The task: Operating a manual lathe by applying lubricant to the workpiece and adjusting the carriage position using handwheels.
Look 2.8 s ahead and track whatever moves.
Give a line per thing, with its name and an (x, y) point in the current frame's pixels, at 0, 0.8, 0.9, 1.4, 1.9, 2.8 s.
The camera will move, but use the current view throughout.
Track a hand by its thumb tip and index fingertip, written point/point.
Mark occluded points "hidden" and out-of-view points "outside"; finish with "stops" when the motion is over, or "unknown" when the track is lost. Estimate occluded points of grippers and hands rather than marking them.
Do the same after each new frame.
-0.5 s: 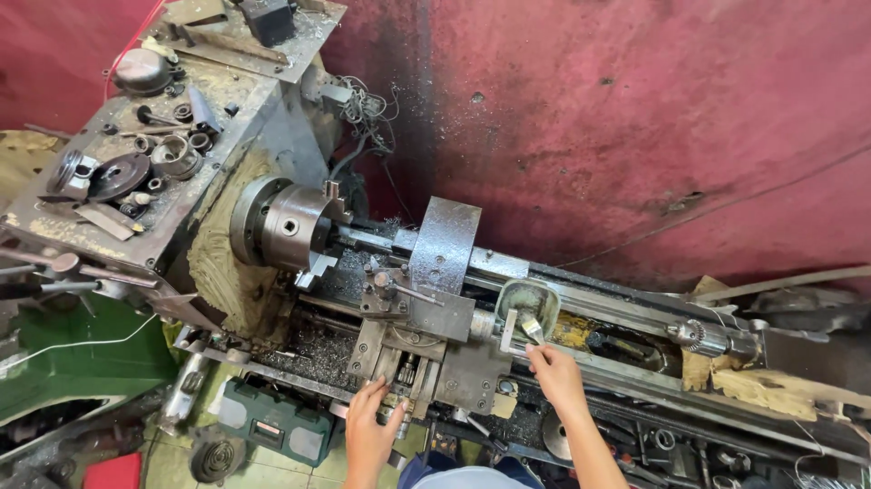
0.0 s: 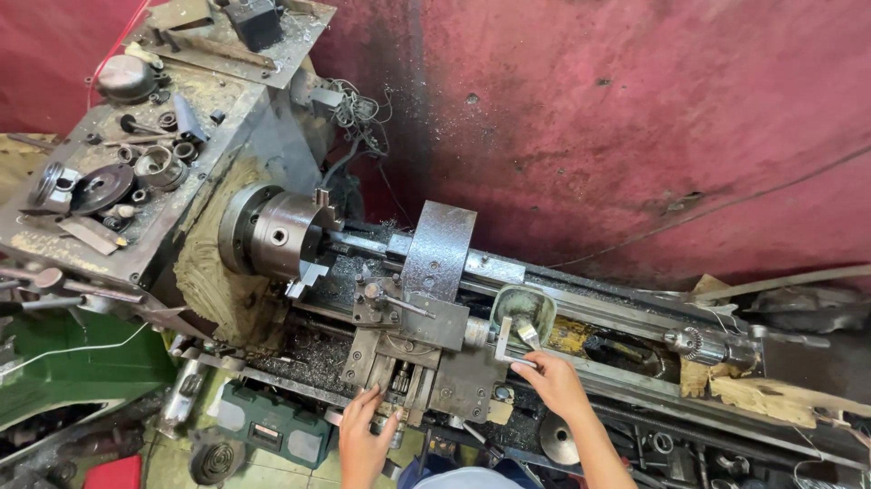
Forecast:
metal cross-slide handwheel: (380, 425) (379, 425) (379, 428) (379, 427) (374, 432) (378, 459)
left hand: (399, 413)/(384, 394) (398, 415)/(385, 396) (398, 414)/(385, 394) (397, 415)/(384, 396) (397, 418)/(376, 396) (366, 448)/(364, 474)
right hand: (514, 364)/(519, 361) (508, 369)/(516, 357) (508, 369)/(516, 358) (526, 375)/(534, 356) (551, 397)/(568, 378) (550, 431)/(564, 413)

